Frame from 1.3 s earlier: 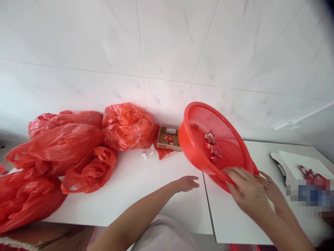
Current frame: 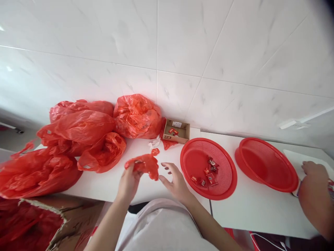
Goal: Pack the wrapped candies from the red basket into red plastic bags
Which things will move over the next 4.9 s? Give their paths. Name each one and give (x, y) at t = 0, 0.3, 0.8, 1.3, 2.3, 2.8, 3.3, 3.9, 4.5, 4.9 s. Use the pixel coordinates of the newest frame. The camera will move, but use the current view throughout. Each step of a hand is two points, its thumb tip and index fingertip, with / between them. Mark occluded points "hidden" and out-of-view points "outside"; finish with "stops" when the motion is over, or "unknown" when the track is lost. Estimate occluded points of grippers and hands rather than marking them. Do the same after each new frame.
small red plastic bag: (145, 165) (152, 177) (156, 170) (161, 182) (160, 181) (165, 178) (159, 182) (163, 179) (165, 179) (162, 177)
small bunch of red wrapped candies: (198, 181) (198, 181) (198, 181) (198, 181) (196, 176) (196, 175) (165, 179) (166, 178) (165, 176) (161, 176)
bunch of red wrapped candies: (211, 179) (211, 179) (211, 179) (211, 179) (211, 179) (211, 179) (211, 179) (209, 171) (168, 180) (168, 179)
left hand: (132, 159)/(137, 159) (132, 161)/(141, 164) (137, 165)/(139, 165) (161, 177)/(161, 163) (142, 171)/(140, 173) (148, 170)/(151, 168) (143, 173)/(148, 169) (152, 172)/(152, 169) (159, 171)/(155, 162) (154, 173)/(150, 165)
right hand: (162, 177)/(162, 166) (165, 184)/(166, 182) (185, 171)/(182, 171) (177, 173)/(171, 172) (185, 169)/(181, 167) (193, 169)/(194, 169) (163, 182)/(164, 174) (204, 176)/(205, 169) (170, 173)/(169, 166) (212, 166)/(215, 159)

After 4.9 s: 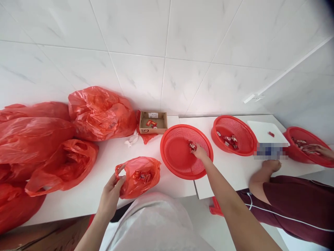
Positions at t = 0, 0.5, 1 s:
bunch of red and dark wrapped candies: (192, 146) (187, 146) (182, 150)
right hand: (191, 150)/(194, 143) (186, 152)/(188, 147) (183, 153)/(183, 150)

